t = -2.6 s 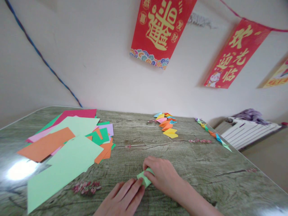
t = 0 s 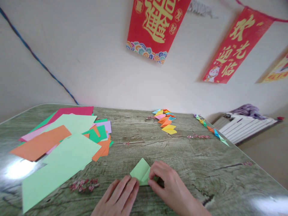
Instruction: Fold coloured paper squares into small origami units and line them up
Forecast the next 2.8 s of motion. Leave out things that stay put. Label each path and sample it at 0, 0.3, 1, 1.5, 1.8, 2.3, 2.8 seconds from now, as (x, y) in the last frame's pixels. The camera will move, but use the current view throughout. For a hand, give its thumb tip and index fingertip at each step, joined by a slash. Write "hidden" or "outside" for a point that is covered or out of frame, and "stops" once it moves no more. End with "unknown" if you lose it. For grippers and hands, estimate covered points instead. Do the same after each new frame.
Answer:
right hand: (152, 180)/(151, 184) (153, 179)/(148, 176) (148, 176)/(147, 179) (148, 176)/(147, 179) (147, 176)/(147, 180) (149, 177)/(147, 177) (151, 179)/(146, 176)

